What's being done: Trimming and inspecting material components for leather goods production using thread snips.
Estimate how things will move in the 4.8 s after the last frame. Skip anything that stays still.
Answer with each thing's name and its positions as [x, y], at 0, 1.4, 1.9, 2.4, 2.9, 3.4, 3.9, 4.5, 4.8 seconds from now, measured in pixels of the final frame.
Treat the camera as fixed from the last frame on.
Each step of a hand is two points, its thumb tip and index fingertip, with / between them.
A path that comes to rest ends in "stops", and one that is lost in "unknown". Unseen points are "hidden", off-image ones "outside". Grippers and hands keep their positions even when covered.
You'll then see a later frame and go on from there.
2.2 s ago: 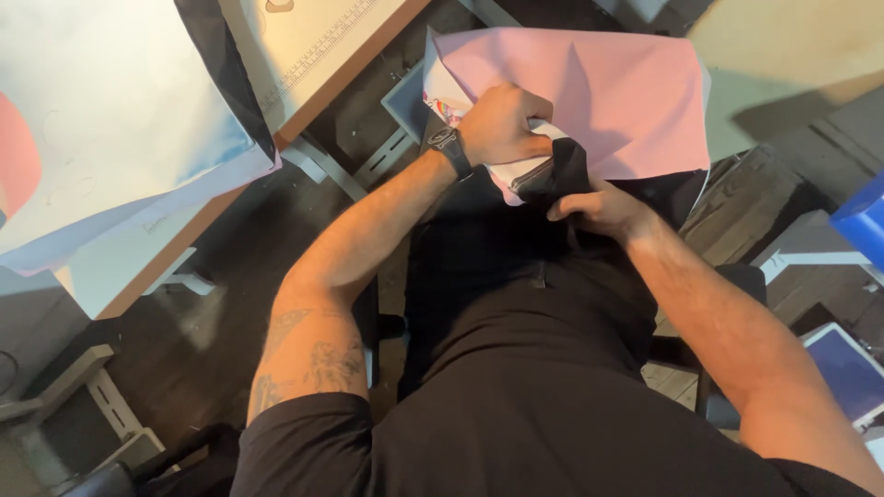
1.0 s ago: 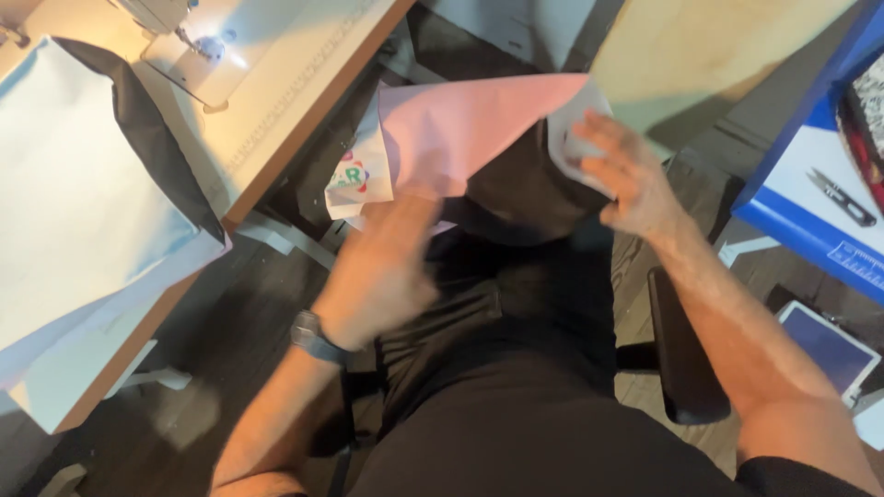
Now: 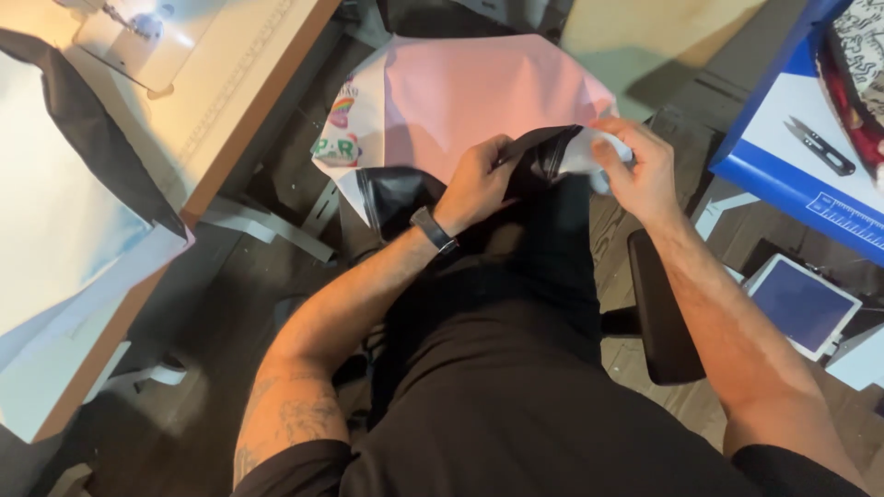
pink and black printed bag: [463, 127] [489, 127] [485, 124] [488, 122] [500, 124] [516, 120] [514, 116] [498, 122] [506, 122]
left hand: [523, 159]/[527, 158] [529, 171]/[540, 168] [546, 185]/[543, 171] [491, 132]/[501, 125] [531, 170]/[524, 137] [516, 164]/[521, 153] [537, 180]/[533, 156] [507, 166]/[514, 156] [517, 173]/[520, 154]
right hand: [597, 144]/[601, 130] [675, 67]/[660, 46] [577, 126]/[564, 162] [563, 145]/[551, 178] [570, 132]/[560, 158] [571, 134]/[560, 160] [569, 135]/[552, 168] [545, 137]/[540, 155] [552, 138]/[549, 159]

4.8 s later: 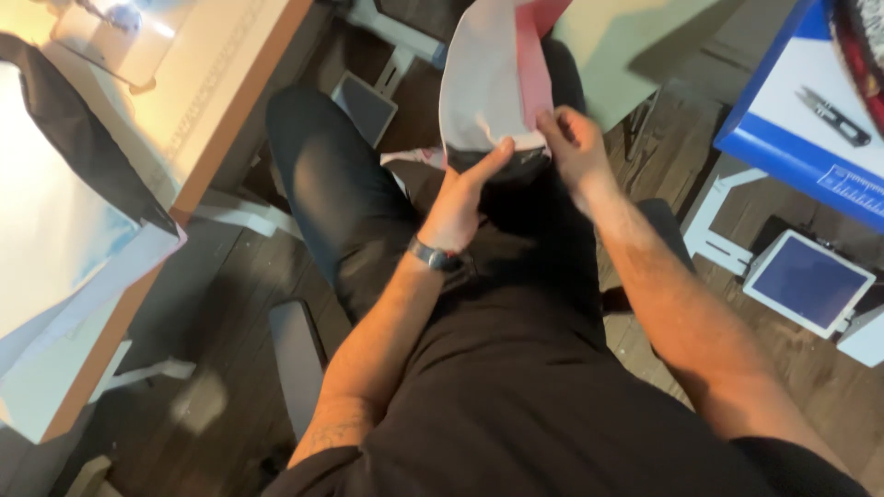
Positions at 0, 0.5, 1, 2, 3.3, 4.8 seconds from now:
pink and black printed bag: [495, 99] [488, 99] [494, 97] [512, 86] [471, 75] [514, 138]
left hand: [509, 154]/[511, 133] [517, 160]/[533, 151] [516, 158]/[522, 137] [417, 115]/[373, 123] [477, 176]/[469, 144] [348, 205]/[343, 195]
right hand: [543, 114]/[541, 136] [541, 129]/[535, 153] [575, 116]/[564, 129] outside/[696, 50] [557, 102]/[543, 135] outside

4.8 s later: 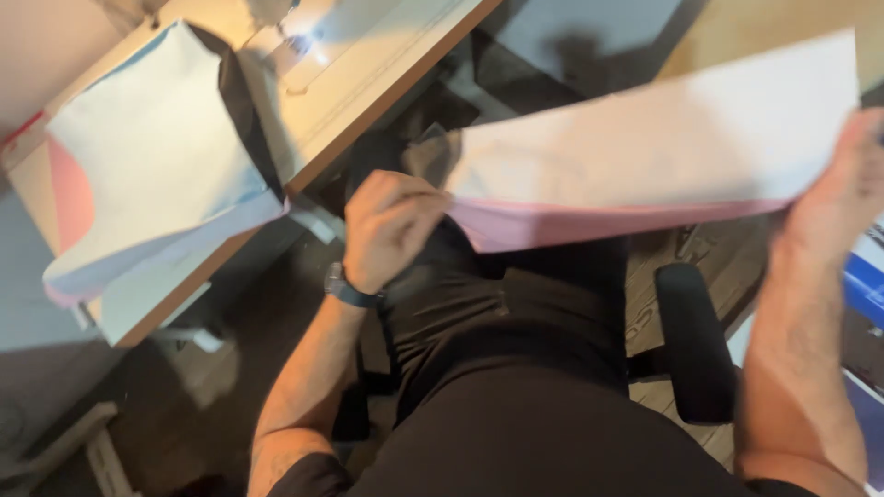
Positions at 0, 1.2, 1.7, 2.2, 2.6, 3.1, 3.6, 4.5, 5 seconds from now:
pink and black printed bag: [622, 166] hidden hidden [528, 230] [579, 341] [576, 234] stops
light blue bag with pink side: [159, 159] [171, 173] [161, 180] [24, 230] [515, 161] [556, 175] [568, 154] [514, 154] [551, 166]
left hand: [442, 207]/[443, 197] [277, 193]/[215, 165] [148, 210]/[143, 186] outside [527, 308]/[541, 301] [564, 309]/[591, 295] [434, 211]/[419, 170] [442, 233]/[442, 230] [448, 234]/[450, 229]

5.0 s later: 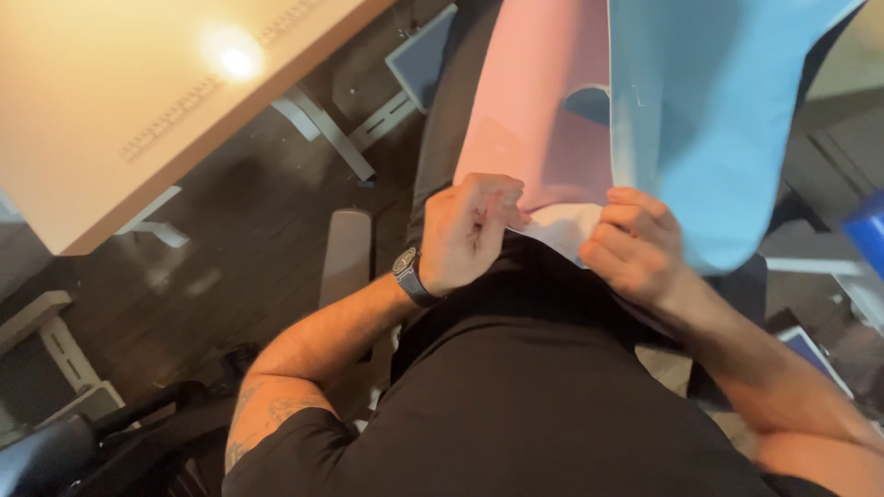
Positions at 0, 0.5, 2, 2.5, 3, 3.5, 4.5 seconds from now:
light blue bag with pink side: [663, 117] [583, 87] [559, 123] [539, 82] [570, 114] [550, 105] [531, 100]
black thread snips: hidden hidden hidden outside [764, 214] [557, 211] [530, 215]
left hand: [509, 194]/[512, 187] [502, 216]/[496, 180] [493, 224]/[491, 217] [510, 238]/[505, 218] [499, 213]/[510, 207] [490, 203]/[495, 191] [484, 203]/[493, 187]
right hand: [586, 235]/[587, 240] [524, 162]/[553, 175] unknown

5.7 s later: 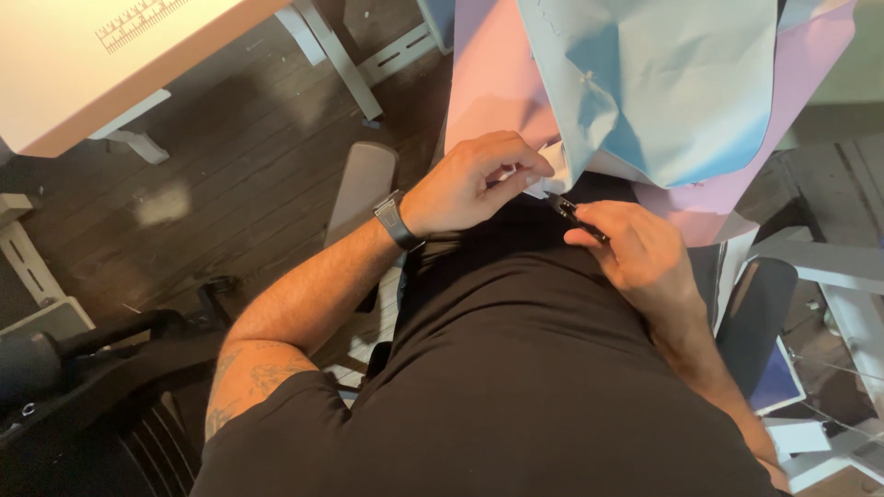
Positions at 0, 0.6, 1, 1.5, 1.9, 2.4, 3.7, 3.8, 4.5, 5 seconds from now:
light blue bag with pink side: [628, 86] [633, 87] [639, 86] [634, 90] [626, 88] [631, 91] [673, 78] [675, 69] [655, 71] [656, 81]
black thread snips: [575, 215] [571, 218] [586, 221] [591, 211] [586, 207] [589, 207] [669, 147] [663, 123] [608, 60] [592, 140]
left hand: [529, 176]/[544, 171] [525, 179]/[540, 168] [521, 175]/[533, 159] [546, 187]/[555, 176] [544, 185]/[551, 174] [523, 165]/[529, 158] [384, 87]/[385, 85] [466, 147]/[468, 141] [517, 166]/[530, 128] [518, 149]/[512, 120]
right hand: [568, 232]/[585, 211] [565, 231]/[589, 213] [572, 227]/[602, 212] [578, 221]/[608, 206] [570, 219]/[600, 204] [585, 223]/[614, 213] [653, 136]/[656, 127] [642, 114]/[652, 106] [599, 73]/[615, 83] [588, 145]/[593, 138]

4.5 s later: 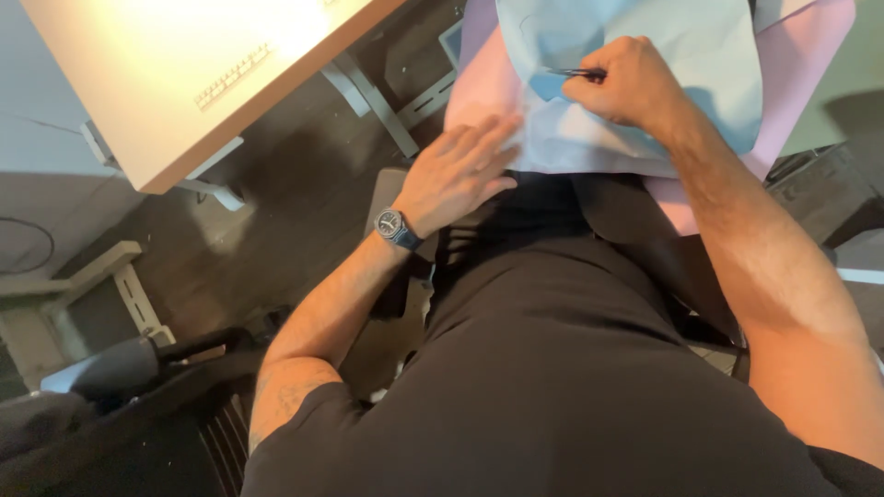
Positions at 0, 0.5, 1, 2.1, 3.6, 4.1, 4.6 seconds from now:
light blue bag with pink side: [622, 76] [620, 86] [636, 95] [611, 68] [614, 86] [590, 68] [588, 64]
black thread snips: [580, 73] [570, 150] [546, 172] [603, 150] [587, 180] [550, 162] [550, 170]
left hand: [506, 184]/[510, 148] [505, 168]/[495, 143] [500, 162]/[502, 137] [459, 135]/[450, 89] [493, 93]/[466, 71] [358, 117]/[359, 103] [498, 132]/[498, 129]
right hand: [574, 87]/[593, 92] [566, 155]/[573, 147] [537, 178]/[546, 168] [601, 160]/[605, 130] [560, 179]/[592, 190] [531, 168]/[567, 177] [527, 174]/[559, 180]

